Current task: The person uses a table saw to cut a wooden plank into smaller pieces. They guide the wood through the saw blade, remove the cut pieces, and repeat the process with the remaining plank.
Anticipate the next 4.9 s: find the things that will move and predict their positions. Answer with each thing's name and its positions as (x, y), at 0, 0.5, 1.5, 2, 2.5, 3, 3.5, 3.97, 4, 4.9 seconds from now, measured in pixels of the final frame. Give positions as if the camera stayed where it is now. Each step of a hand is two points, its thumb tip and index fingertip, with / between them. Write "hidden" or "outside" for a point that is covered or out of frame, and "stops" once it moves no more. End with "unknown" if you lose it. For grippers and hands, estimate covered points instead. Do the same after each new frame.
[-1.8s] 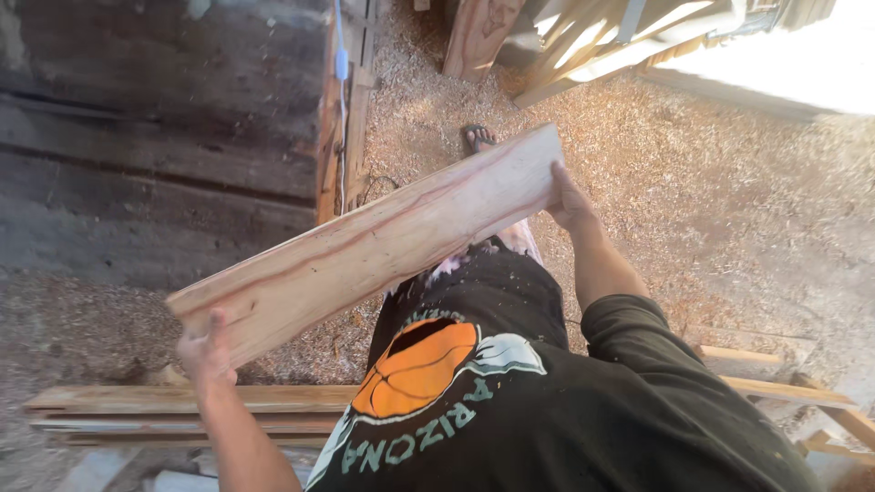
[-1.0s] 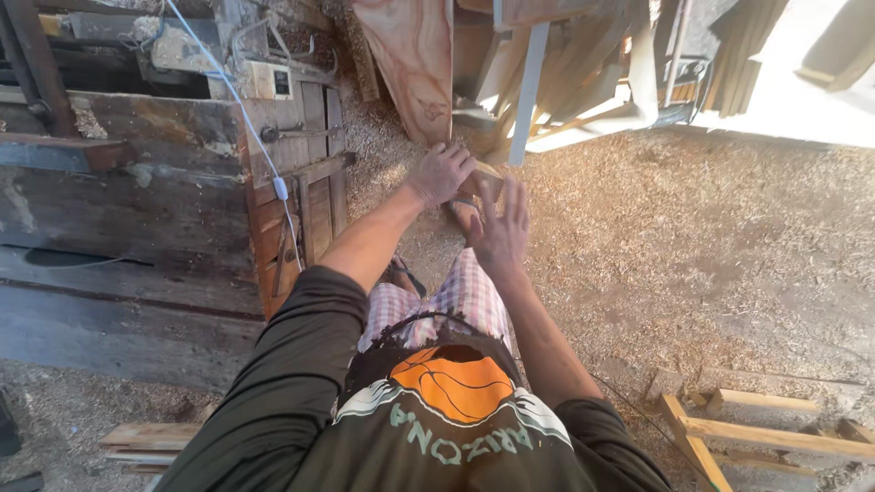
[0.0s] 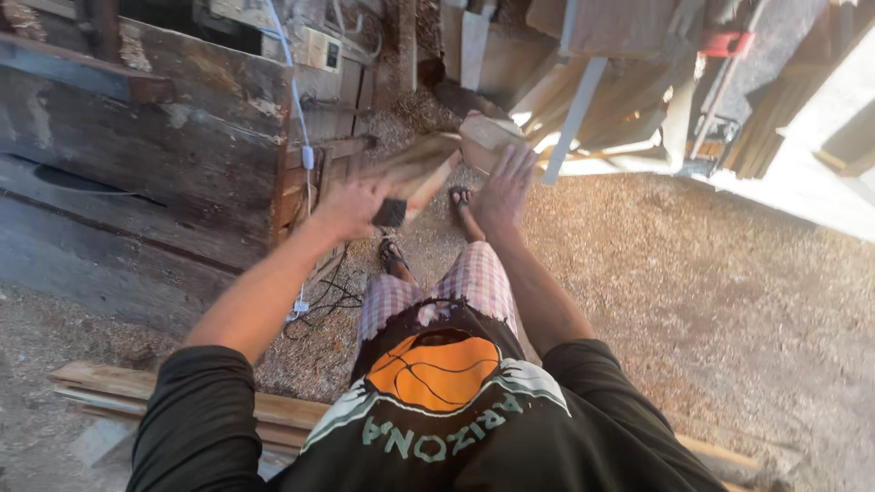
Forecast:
pale wooden plank with a long red streak: (488, 142) (512, 117) stops
wooden plank with a dark knot: (414, 175) (327, 277) (355, 294) (336, 298) (291, 326) (245, 311) (236, 308) stops
left hand: (369, 219)/(385, 180) (267, 343)/(251, 298) (350, 432)/(362, 423) (345, 408)/(367, 403) (275, 393)/(306, 375) (206, 393)/(254, 385) (197, 385)/(246, 385) (194, 382)/(246, 381) (192, 382)/(246, 380) (190, 380)/(239, 378)
right hand: (482, 186)/(516, 141) (427, 232)/(425, 254) (331, 245)/(371, 248) (314, 224)/(286, 207) (283, 249)/(263, 230) (242, 255)/(224, 229) (236, 256)/(216, 228) (234, 248)/(218, 225) (233, 248)/(216, 225) (236, 236)/(216, 217)

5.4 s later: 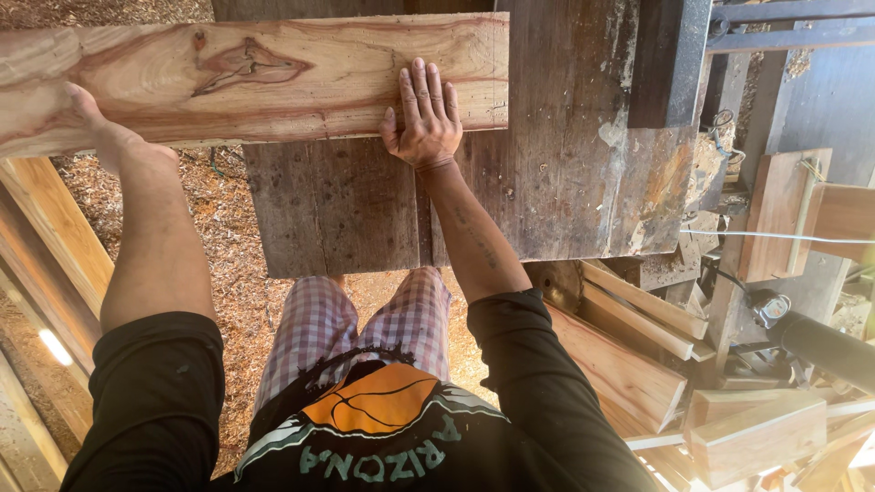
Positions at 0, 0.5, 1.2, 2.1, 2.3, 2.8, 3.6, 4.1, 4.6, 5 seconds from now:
wooden plank with a dark knot: (246, 81) (245, 76) (246, 95) (248, 79) (248, 78) (247, 73) (251, 65) (249, 54) (251, 65) (251, 52)
left hand: (52, 63)/(93, 116) (54, 57)/(95, 114) (66, 78)/(110, 129) (62, 73)/(103, 118) (61, 67)/(104, 111) (58, 60)/(107, 111) (57, 41)/(103, 101) (50, 28)/(92, 79) (56, 39)/(94, 90) (51, 27)/(91, 83)
right hand: (391, 100)/(404, 58) (394, 94)/(405, 51) (401, 112)/(409, 70) (403, 97)/(411, 55) (404, 96)/(410, 53) (405, 96)/(412, 51) (408, 89)/(414, 43) (408, 74)/(415, 28) (409, 88)/(415, 42) (410, 74)/(416, 24)

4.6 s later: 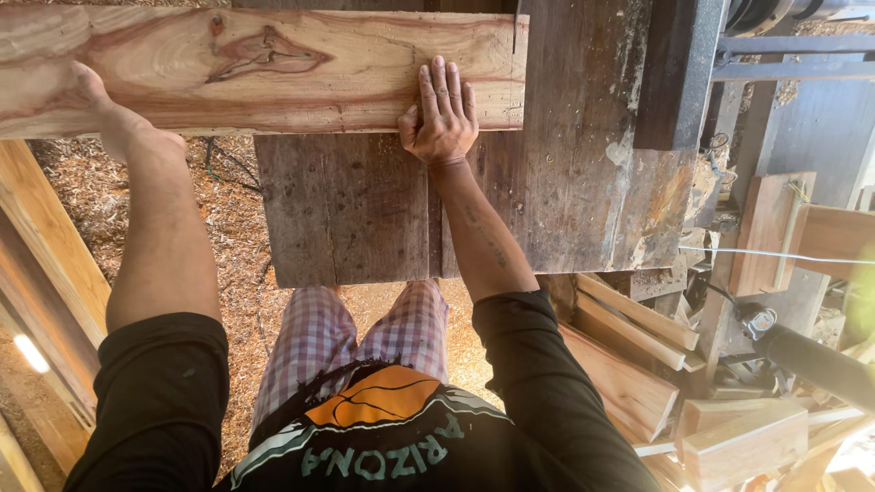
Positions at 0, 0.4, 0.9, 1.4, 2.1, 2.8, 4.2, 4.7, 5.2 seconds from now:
wooden plank with a dark knot: (260, 71) (261, 58) (260, 52) (261, 68) (259, 55) (259, 43) (262, 24) (257, 5) (250, 183)
left hand: (61, 39)/(93, 90) (57, 26)/(90, 83) (54, 13)/(93, 78) (56, 30)/(93, 90) (56, 19)/(96, 83) outside/(92, 68) outside/(87, 34) outside/(75, 8) (164, 167)/(133, 218)
right hand: (417, 100)/(425, 55) (419, 86)/(427, 38) (419, 80)/(427, 32) (419, 100)/(427, 56) (419, 82)/(428, 35) (420, 72)/(427, 22) (425, 43)/outside (426, 9)/outside (444, 227)/(453, 198)

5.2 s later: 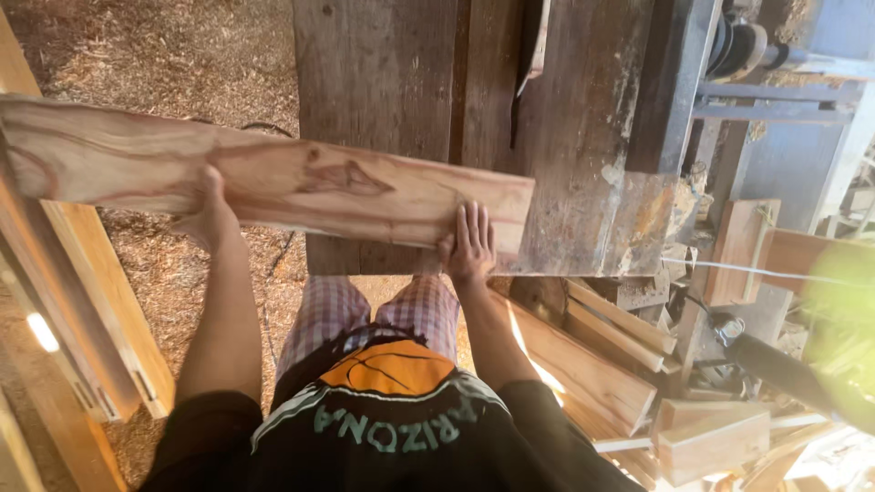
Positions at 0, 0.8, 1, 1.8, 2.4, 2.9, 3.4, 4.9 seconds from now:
wooden plank with a dark knot: (280, 180) (299, 227) (304, 228) (296, 227) (293, 211) (306, 200) (339, 113) (340, 236)
small thin wooden offcut: (539, 38) (539, 38) (539, 38) (560, 81) hidden hidden hidden hidden
left hand: (204, 162)/(169, 206) (407, 216)/(380, 196) (407, 217)/(380, 198) (398, 213)/(372, 196) (398, 195)/(371, 177) (394, 216)/(342, 196) (359, 173)/(290, 187) (206, 240)/(123, 262)
right hand: (452, 231)/(462, 205) (524, 23)/(523, 37) (529, 32)/(526, 42) (541, 97)/(561, 88) (726, 130)/(724, 93) (508, 235)/(521, 210) (431, 250)/(453, 259) (507, 217)/(551, 178)

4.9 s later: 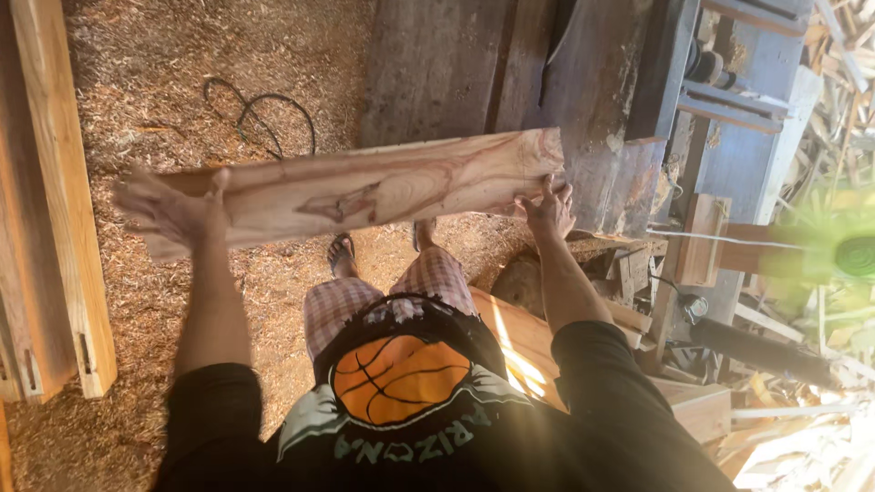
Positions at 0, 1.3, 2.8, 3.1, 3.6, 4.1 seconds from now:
wooden plank with a dark knot: (358, 189) (364, 83) (379, 75) (380, 74) (381, 72) (382, 67)
left hand: (225, 169)/(133, 175) (253, 25)/(242, 63) (253, 14)/(248, 49) (257, 14)/(253, 47) (261, 27)/(259, 53) (264, 17)/(260, 44)
right hand: (510, 198)/(550, 169) (510, 163)/(551, 128) (518, 151)/(558, 115) (520, 148)/(561, 112) (522, 144)/(563, 107) (522, 139)/(565, 102)

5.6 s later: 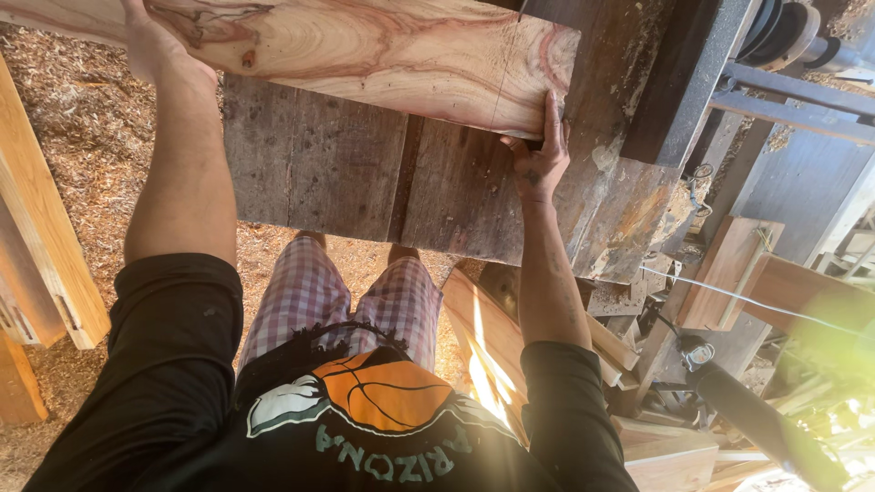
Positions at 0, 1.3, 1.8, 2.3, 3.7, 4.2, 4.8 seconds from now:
wooden plank with a dark knot: (298, 40) (303, 7) (302, 21) (302, 15) (307, 10) outside outside
left hand: outside/(143, 15) outside outside outside outside outside outside
right hand: (495, 137)/(555, 92) (503, 110)/(564, 62) (502, 124)/(561, 77) (502, 118)/(562, 71) (509, 112)/(569, 64) (515, 100)/(574, 50) (517, 88)/(577, 37)

